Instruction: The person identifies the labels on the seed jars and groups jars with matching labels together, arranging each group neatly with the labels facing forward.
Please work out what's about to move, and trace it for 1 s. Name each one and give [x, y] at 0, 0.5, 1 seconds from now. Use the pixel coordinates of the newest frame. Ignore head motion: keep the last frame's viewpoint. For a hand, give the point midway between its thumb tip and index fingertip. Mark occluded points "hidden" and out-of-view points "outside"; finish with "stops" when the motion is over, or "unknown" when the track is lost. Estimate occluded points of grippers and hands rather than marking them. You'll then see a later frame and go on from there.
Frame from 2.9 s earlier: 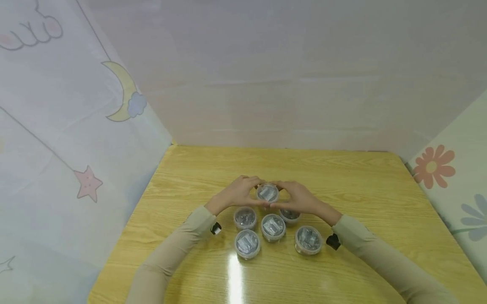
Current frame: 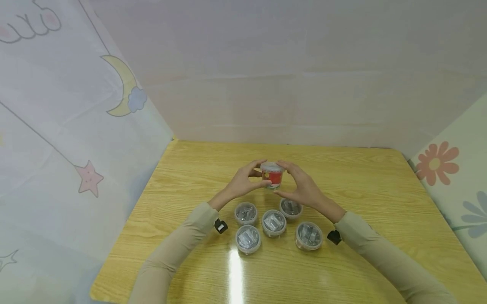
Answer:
right hand: [282, 178] [284, 177] [288, 166]

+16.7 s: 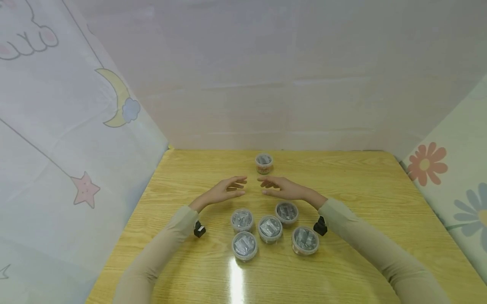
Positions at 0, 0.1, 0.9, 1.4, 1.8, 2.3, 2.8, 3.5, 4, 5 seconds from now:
left hand: [250, 186] [250, 186] [249, 191] [249, 196] [248, 200] [247, 205] [246, 210] [245, 214] stops
right hand: [265, 186] [265, 187] [264, 193] [263, 197] [261, 200] [259, 206] [258, 211] [257, 217] stops

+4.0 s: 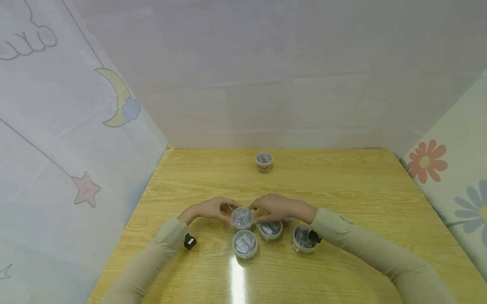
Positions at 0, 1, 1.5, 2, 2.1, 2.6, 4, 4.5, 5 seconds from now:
clear seed jar with purple label: [243, 219] [244, 217] [245, 214] [247, 212] [247, 212] [250, 208] [257, 199] [260, 197] [262, 193]
left hand: [243, 218] [244, 215] [246, 211] [248, 210] [248, 209] [251, 205] [258, 195] [261, 194] [263, 189]
right hand: [256, 218] [256, 216] [258, 212] [260, 211] [260, 210] [261, 206] [265, 198] [267, 195] [271, 190]

